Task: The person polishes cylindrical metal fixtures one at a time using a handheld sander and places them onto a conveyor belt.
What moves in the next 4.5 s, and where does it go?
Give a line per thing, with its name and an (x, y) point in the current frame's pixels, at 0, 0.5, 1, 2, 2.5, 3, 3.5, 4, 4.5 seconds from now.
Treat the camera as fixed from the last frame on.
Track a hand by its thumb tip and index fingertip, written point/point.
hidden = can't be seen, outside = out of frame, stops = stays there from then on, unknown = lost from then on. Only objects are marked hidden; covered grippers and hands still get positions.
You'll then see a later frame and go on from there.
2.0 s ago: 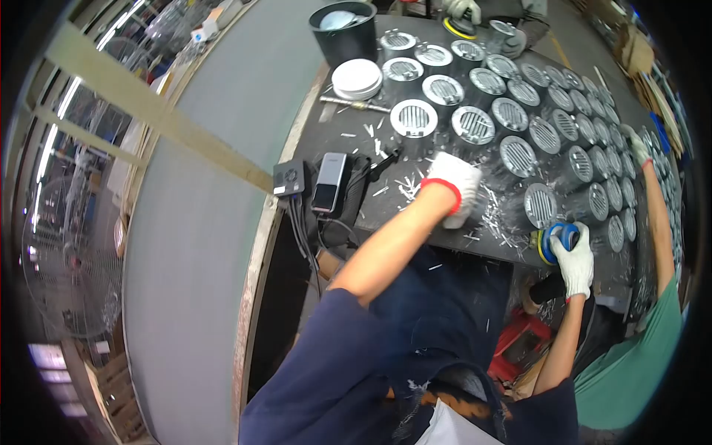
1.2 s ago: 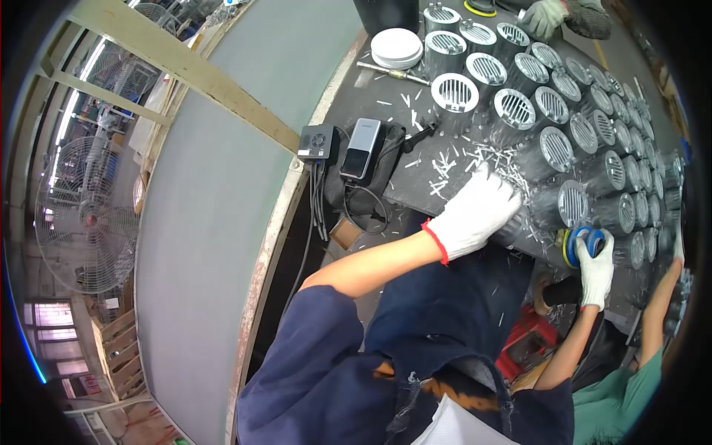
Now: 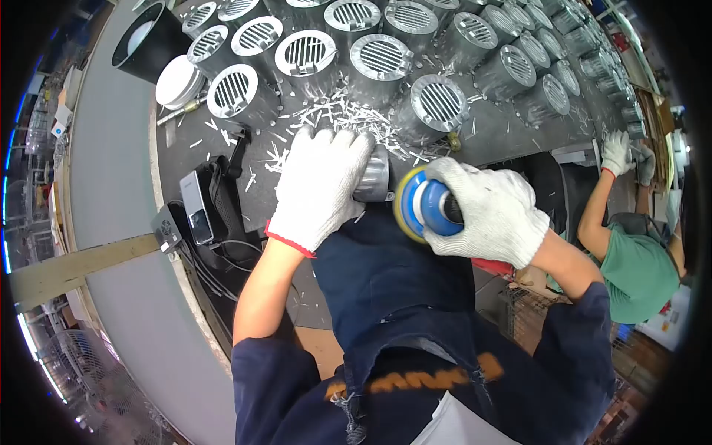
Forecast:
blue and yellow handheld sander: (429, 206) (416, 196) (433, 208) (396, 235) (415, 211) (394, 175) (397, 220) (414, 184) (375, 212)
cylindrical metal fixture with slotted cap: (366, 175) (364, 173) (361, 163) (355, 170) (340, 185) (343, 186) (342, 188) (347, 166) (342, 161)
left hand: (355, 202)/(367, 141) (353, 200)/(363, 144) (352, 169)/(354, 132) (331, 185)/(351, 143) (315, 201)/(336, 149) (313, 208)/(334, 157) (314, 214)/(332, 162) (371, 198)/(343, 127) (359, 181)/(328, 127)
right hand: (434, 234)/(434, 174) (424, 224)/(416, 170) (433, 243)/(435, 184) (405, 270)/(391, 221) (421, 240)/(415, 182) (401, 200)/(394, 145) (407, 247)/(398, 194) (406, 209)/(431, 141) (379, 244)/(383, 173)

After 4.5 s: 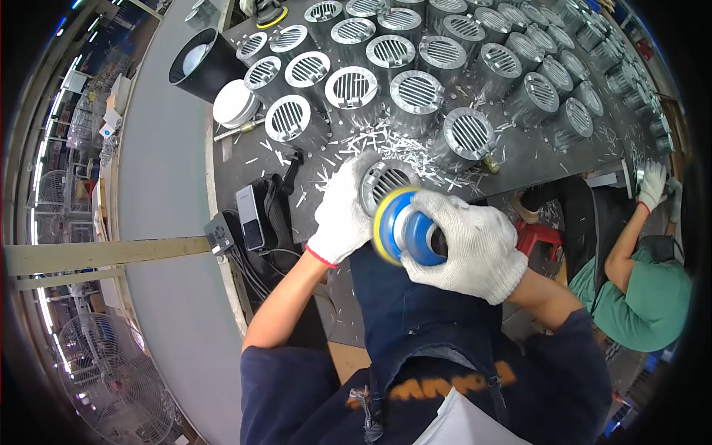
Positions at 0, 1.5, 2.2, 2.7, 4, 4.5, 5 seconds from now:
blue and yellow handheld sander: (408, 229) (418, 206) (471, 256) (468, 263) (465, 233) (432, 222) (446, 234)
cylindrical metal fixture with slotted cap: (384, 185) (377, 188) (192, 318) (187, 325) (192, 308) stops
cylindrical metal fixture with slotted cap: (463, 140) (463, 140) (463, 140) (463, 140) (393, 213) (397, 207) (395, 173)
left hand: (398, 203)/(372, 155) (400, 216)/(376, 151) (214, 307)/(188, 295) (171, 314)/(166, 332) (377, 239)/(388, 193) (383, 226)/(392, 180) (374, 186)/(388, 147)
right hand: (410, 257)/(415, 196) (420, 234)/(427, 183) (468, 280)/(483, 231) (462, 292)/(476, 242) (463, 254)/(476, 203) (440, 247)/(431, 200) (451, 260)/(445, 208)

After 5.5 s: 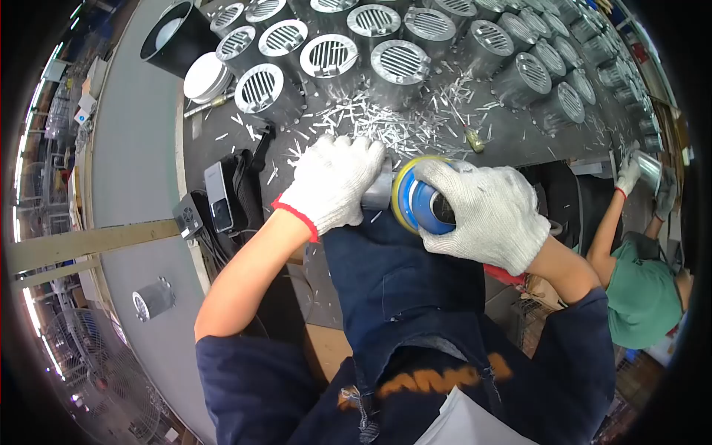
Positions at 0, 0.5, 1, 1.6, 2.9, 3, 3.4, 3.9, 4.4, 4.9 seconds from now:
blue and yellow handheld sander: (423, 198) (425, 158) (462, 170) (427, 153) (409, 204) (419, 206) (420, 159) (386, 196) (411, 163) (385, 265)
cylindrical metal fixture with slotted cap: (374, 186) (374, 186) (377, 167) (379, 180) (363, 158) (364, 162) (348, 158) (370, 153) (349, 172) (318, 179)
left hand: (350, 208)/(365, 161) (351, 211)/(366, 163) (353, 193)/(369, 141) (355, 203)/(372, 158) (372, 166)/(343, 123) (384, 184)/(358, 123) (379, 193)/(349, 118) (362, 165)/(343, 128) (377, 195)/(349, 125) (347, 194)/(302, 137)
right hand: (431, 227)/(422, 173) (430, 180)/(428, 125) (461, 196)/(475, 141) (431, 174)/(429, 125) (409, 235)/(413, 163) (421, 235)/(419, 171) (425, 191)/(421, 126) (387, 239)/(395, 169) (417, 196)/(418, 136) (401, 300)/(389, 246)

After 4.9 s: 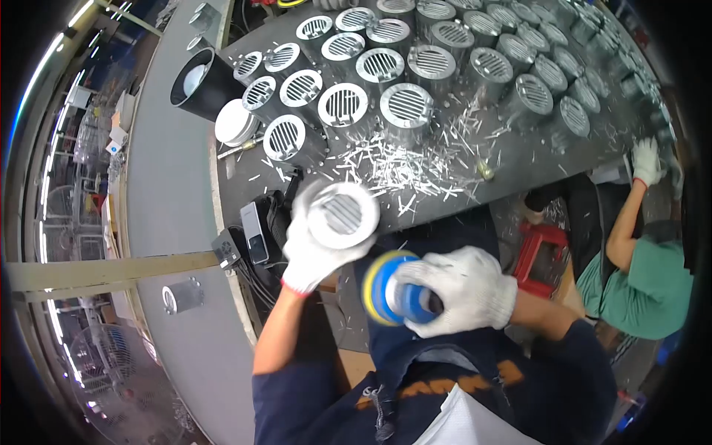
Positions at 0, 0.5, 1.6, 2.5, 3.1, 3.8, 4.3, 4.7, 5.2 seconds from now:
blue and yellow handheld sander: (398, 291) (475, 229) (465, 262) (490, 255) (455, 233) (471, 218) (458, 204) (479, 181) (454, 195)
cylindrical metal fixture with slotted cap: (342, 217) (183, 351) hidden (211, 321) stops
cylindrical metal fixture with slotted cap: (294, 142) (294, 142) (294, 142) (410, 214) (421, 219) (416, 204) (417, 205) (417, 190) (411, 202)
left hand: (366, 231)/(324, 182) (178, 332)/(180, 359) (135, 300)/(124, 313) (395, 229)/(408, 181) (408, 221)/(423, 191) (397, 223)/(412, 180) (402, 219)/(414, 179) (403, 210)/(412, 164) (395, 231)/(395, 185)
right hand: (413, 322)/(401, 275) (474, 255)/(486, 205) (464, 290)/(475, 238) (485, 273)/(501, 230) (458, 256)/(459, 206) (476, 240)/(480, 189) (462, 230)/(460, 175) (474, 203)/(490, 153) (455, 225)/(453, 179)

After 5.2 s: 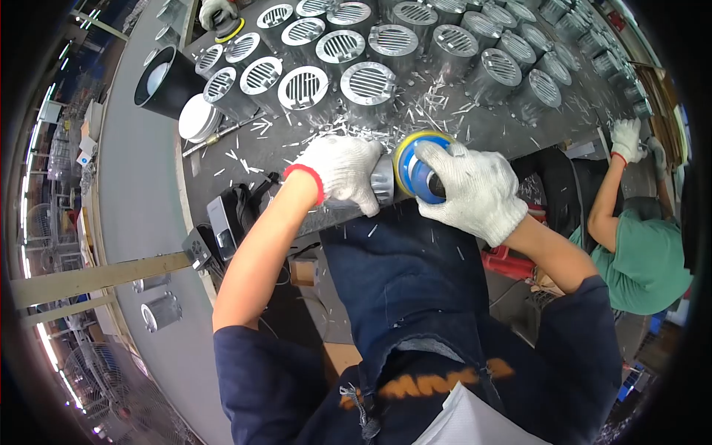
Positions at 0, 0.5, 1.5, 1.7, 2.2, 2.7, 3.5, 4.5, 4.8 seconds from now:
blue and yellow handheld sander: (423, 169) (468, 164) (421, 181) (413, 155) (406, 186) (397, 160) (479, 219) (454, 228) (448, 237)
cylindrical metal fixture with slotted cap: (378, 181) (374, 173) (368, 168) (362, 168) (362, 167) (350, 167) (150, 330) (164, 321) (164, 321)
left hand: (363, 212)/(361, 166) (378, 205)/(372, 141) (382, 203)/(366, 131) (383, 204)/(367, 130) (382, 205)/(365, 134) (382, 203)/(363, 132) (163, 324)/(132, 324) (152, 212)/(106, 243) (327, 115)/(279, 89)
right hand: (426, 201)/(420, 153) (464, 184)/(480, 133) (429, 206)/(423, 152) (421, 182)/(413, 128) (413, 212)/(417, 161) (406, 183)/(400, 132) (478, 244)/(492, 200) (452, 252)/(463, 203) (444, 264)/(457, 213)

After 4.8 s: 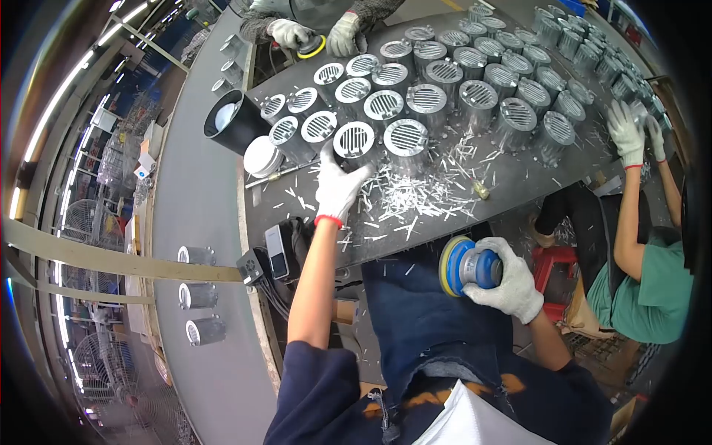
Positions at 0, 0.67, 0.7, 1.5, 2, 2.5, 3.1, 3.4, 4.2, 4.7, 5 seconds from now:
blue and yellow handheld sander: (469, 268) (484, 260) (484, 260) (430, 229) (434, 248) (429, 229) (429, 220) (447, 240) (430, 249) (433, 221) (421, 219)
cylindrical metal fixture with slotted cap: (357, 147) (351, 177) (356, 177) (408, 215) (402, 213) (403, 220) (400, 216) (396, 220) (399, 232) (404, 200) (392, 200)
left hand: (372, 164)/(333, 139) (352, 197)/(354, 142) (353, 199)/(355, 143) (404, 222)/(405, 182) (385, 228)/(394, 193) (389, 235)/(395, 200) (388, 229)/(394, 187) (377, 239)/(386, 199) (384, 256)/(388, 216) (420, 230)/(407, 173) (413, 228)/(397, 178)
right hand: (465, 292)/(478, 247) (482, 277)/(493, 238) (483, 273)/(494, 233) (431, 246)/(425, 202) (440, 268)/(431, 229) (435, 249)/(430, 206) (435, 242)/(430, 201) (451, 266)/(448, 221) (435, 269)/(429, 231) (428, 235)/(444, 191) (419, 240)/(431, 191)

